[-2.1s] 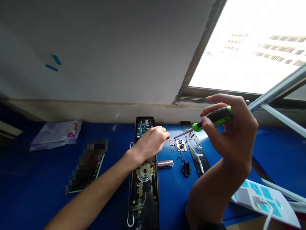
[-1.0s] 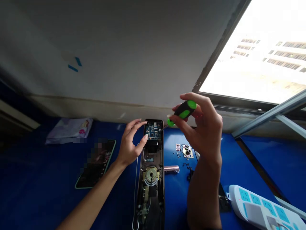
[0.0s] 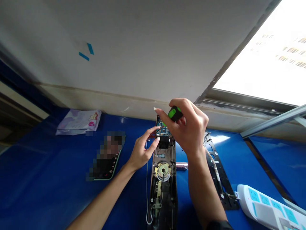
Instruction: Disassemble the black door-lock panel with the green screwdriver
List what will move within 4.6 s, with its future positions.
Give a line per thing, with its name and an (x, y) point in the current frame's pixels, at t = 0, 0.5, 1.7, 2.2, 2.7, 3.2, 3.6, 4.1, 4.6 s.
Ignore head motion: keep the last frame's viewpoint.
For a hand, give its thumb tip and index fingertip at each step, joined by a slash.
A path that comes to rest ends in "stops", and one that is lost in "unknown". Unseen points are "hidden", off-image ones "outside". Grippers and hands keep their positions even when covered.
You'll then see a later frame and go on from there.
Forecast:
green and black screwdriver: (174, 115) (174, 117) (177, 117) (178, 118) (177, 118) (178, 119) (178, 119) (179, 120) (180, 119)
right hand: (159, 110)/(165, 110) (168, 115)/(158, 103) (170, 111)/(164, 103) (166, 112)/(163, 105) (165, 114)/(163, 106) (167, 115)/(165, 109) (168, 115)/(166, 113) (169, 115)/(166, 114) (173, 116)/(165, 112)

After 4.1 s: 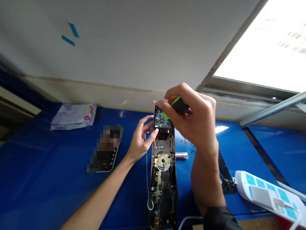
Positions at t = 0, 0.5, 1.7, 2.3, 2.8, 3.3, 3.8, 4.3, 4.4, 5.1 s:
green and black screwdriver: (176, 107) (178, 106) (176, 106) (176, 104) (224, 102) (241, 114) (236, 117) (235, 109) (239, 104) (206, 88)
left hand: (158, 131)/(153, 117) (158, 131)/(153, 117) (158, 131)/(153, 117) (157, 130)/(153, 117) (172, 125)/(173, 120) (185, 131)/(184, 136) (182, 136)/(187, 141) (170, 121)/(169, 105) (158, 125)/(153, 105) (156, 116)/(152, 101)
right hand: (165, 103)/(162, 102) (170, 103)/(160, 99) (164, 103)/(158, 96) (175, 110)/(163, 89) (210, 106)/(223, 81) (233, 117)/(233, 97) (229, 119)/(225, 103) (225, 114)/(227, 95) (226, 110)/(235, 89) (196, 92)/(205, 73)

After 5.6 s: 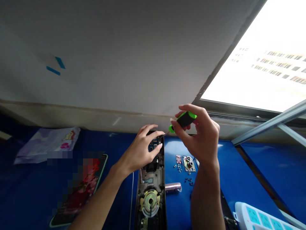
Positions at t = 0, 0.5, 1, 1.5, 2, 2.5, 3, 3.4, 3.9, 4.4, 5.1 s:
left hand: (161, 144)/(166, 134) (161, 146)/(166, 134) (161, 144)/(165, 135) (161, 142)/(164, 135) (161, 142)/(164, 135) (162, 142)/(164, 135) (162, 143)/(164, 136) (161, 144)/(164, 136) (157, 139)/(164, 136) (155, 137)/(164, 136) (156, 137)/(164, 136)
right hand: (176, 123)/(179, 110) (174, 124)/(175, 110) (170, 117)/(177, 112) (171, 117)/(169, 110) (166, 115)/(169, 113) (175, 119)/(176, 113) (175, 125)/(173, 110) (175, 123)/(174, 111) (174, 122)/(175, 110) (177, 124)/(175, 107) (176, 122)/(174, 112)

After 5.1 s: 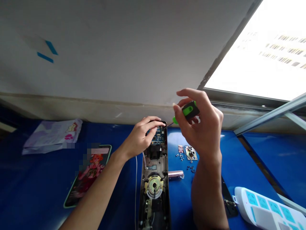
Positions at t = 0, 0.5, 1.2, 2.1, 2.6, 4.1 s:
green and black screwdriver: (186, 112) (188, 114) (189, 113) (209, 114) (215, 116) (219, 138)
left hand: (157, 127)/(165, 126) (158, 127)/(165, 126) (159, 127)/(165, 126) (165, 131)/(166, 127) (166, 131)/(167, 131) (181, 150)/(182, 159)
right hand: (179, 110)/(176, 97) (182, 113)/(175, 96) (181, 113)/(177, 96) (199, 116)/(209, 89) (202, 121)/(218, 91) (209, 141)/(206, 126)

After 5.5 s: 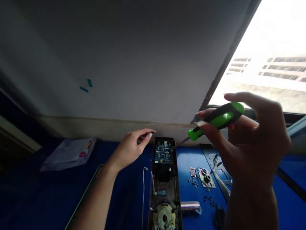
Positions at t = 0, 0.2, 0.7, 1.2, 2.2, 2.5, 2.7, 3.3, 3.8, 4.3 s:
green and black screwdriver: (213, 122) (188, 121) (166, 119) (162, 119) (164, 121) (171, 120) (169, 122) (172, 122) (167, 123) (169, 124)
left hand: (153, 134)/(156, 132) (154, 136)/(158, 134) (154, 138)/(160, 136) (158, 139)/(161, 138) (160, 139)/(161, 140) stops
right hand: (201, 125)/(223, 103) (178, 125)/(189, 101) (160, 121)/(165, 104) (156, 121)/(159, 104) (155, 120)/(158, 108) (158, 117)/(166, 111) (154, 115)/(165, 117) (158, 113)/(164, 113) (153, 117)/(157, 113) (155, 121)/(160, 124)

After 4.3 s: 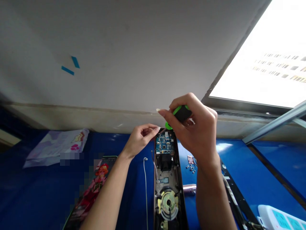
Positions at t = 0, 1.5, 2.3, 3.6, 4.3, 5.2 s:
green and black screwdriver: (179, 116) (182, 115) (183, 116) (189, 112) (251, 115) (265, 144)
left hand: (161, 130)/(161, 132) (161, 129)/(162, 131) (161, 130)/(161, 134) (156, 124)/(157, 124) (184, 145)/(184, 142) (191, 158)/(193, 167)
right hand: (163, 112)/(170, 115) (178, 118)/(169, 95) (176, 116)/(170, 87) (183, 117)/(180, 91) (231, 117)/(256, 88) (252, 147)/(251, 126)

